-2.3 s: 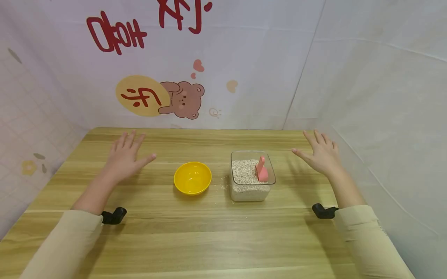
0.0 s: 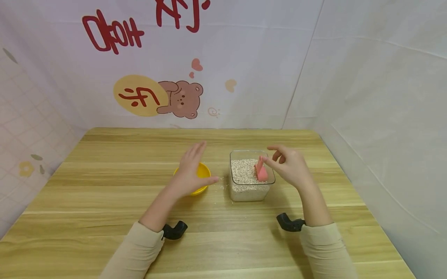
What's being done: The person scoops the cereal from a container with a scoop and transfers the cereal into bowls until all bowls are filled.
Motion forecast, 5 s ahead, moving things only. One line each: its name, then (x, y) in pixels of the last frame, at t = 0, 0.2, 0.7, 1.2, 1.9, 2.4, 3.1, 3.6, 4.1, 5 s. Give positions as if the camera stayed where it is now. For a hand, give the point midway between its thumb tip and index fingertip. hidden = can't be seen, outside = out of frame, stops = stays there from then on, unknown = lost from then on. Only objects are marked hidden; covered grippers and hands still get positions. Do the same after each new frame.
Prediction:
left hand: (213, 160) (219, 160) (233, 163) (238, 164) (240, 167) unknown
right hand: (265, 154) (262, 156) (258, 161) (257, 161) (258, 163) (260, 164) (264, 164) (267, 164) (267, 163) (270, 160)

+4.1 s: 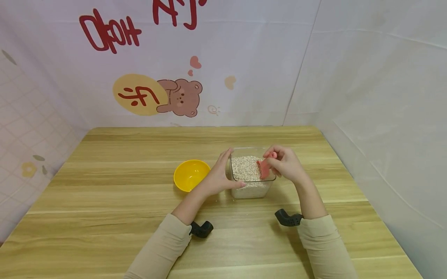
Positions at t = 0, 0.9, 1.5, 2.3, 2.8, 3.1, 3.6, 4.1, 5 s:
right hand: (267, 159) (270, 157) (271, 156) (272, 155) (273, 154) (274, 154) (276, 153) (276, 154) (281, 152)

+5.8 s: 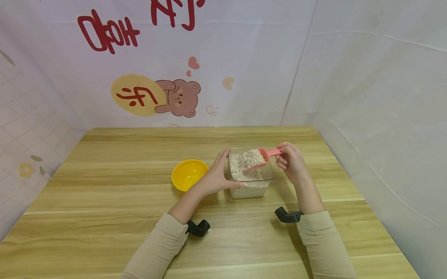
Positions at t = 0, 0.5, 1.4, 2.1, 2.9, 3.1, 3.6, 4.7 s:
pink plastic scoop: (261, 157) (262, 156) (261, 152) (256, 151) (240, 154) (237, 153) (225, 154) (212, 158)
left hand: (238, 165) (237, 165) (229, 165) (210, 164) (189, 171) (187, 173) (184, 175) (185, 176)
right hand: (281, 149) (281, 149) (282, 146) (278, 145) (261, 148) (258, 148) (245, 149) (229, 148)

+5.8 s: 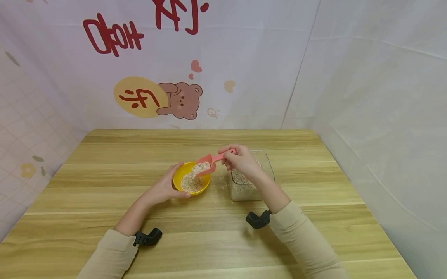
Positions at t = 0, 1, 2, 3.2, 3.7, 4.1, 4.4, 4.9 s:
pink plastic scoop: (210, 164) (209, 166) (211, 165) (226, 170) (235, 163) (240, 156) (245, 156) (256, 157)
left hand: (187, 178) (187, 179) (187, 178) (191, 183) (192, 177) (194, 169) (197, 171) (212, 170)
right hand: (221, 155) (215, 159) (219, 159) (241, 166) (252, 159) (256, 153) (262, 155) (273, 156)

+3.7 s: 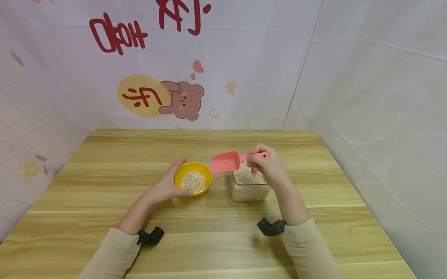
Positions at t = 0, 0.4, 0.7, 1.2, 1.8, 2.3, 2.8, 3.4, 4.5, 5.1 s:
pink plastic scoop: (233, 161) (237, 155) (242, 155) (254, 156) (260, 157) (260, 160) (257, 161) (252, 162) (248, 166) (250, 165)
left hand: (190, 176) (191, 167) (194, 169) (209, 169) (226, 167) (233, 167) (234, 167) stops
right hand: (249, 158) (254, 152) (260, 154) (271, 155) (277, 155) (275, 157) (271, 157) (262, 159) (257, 165) (261, 166)

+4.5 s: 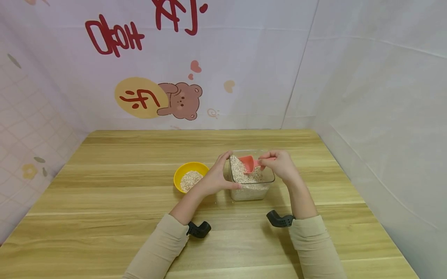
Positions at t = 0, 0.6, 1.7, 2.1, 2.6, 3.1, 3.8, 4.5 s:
pink plastic scoop: (251, 164) (253, 163) (256, 159) (257, 158) (256, 156) (252, 155) (238, 159) (227, 158)
right hand: (259, 162) (264, 163) (269, 156) (270, 156) (270, 154) (266, 153) (252, 157) (239, 155)

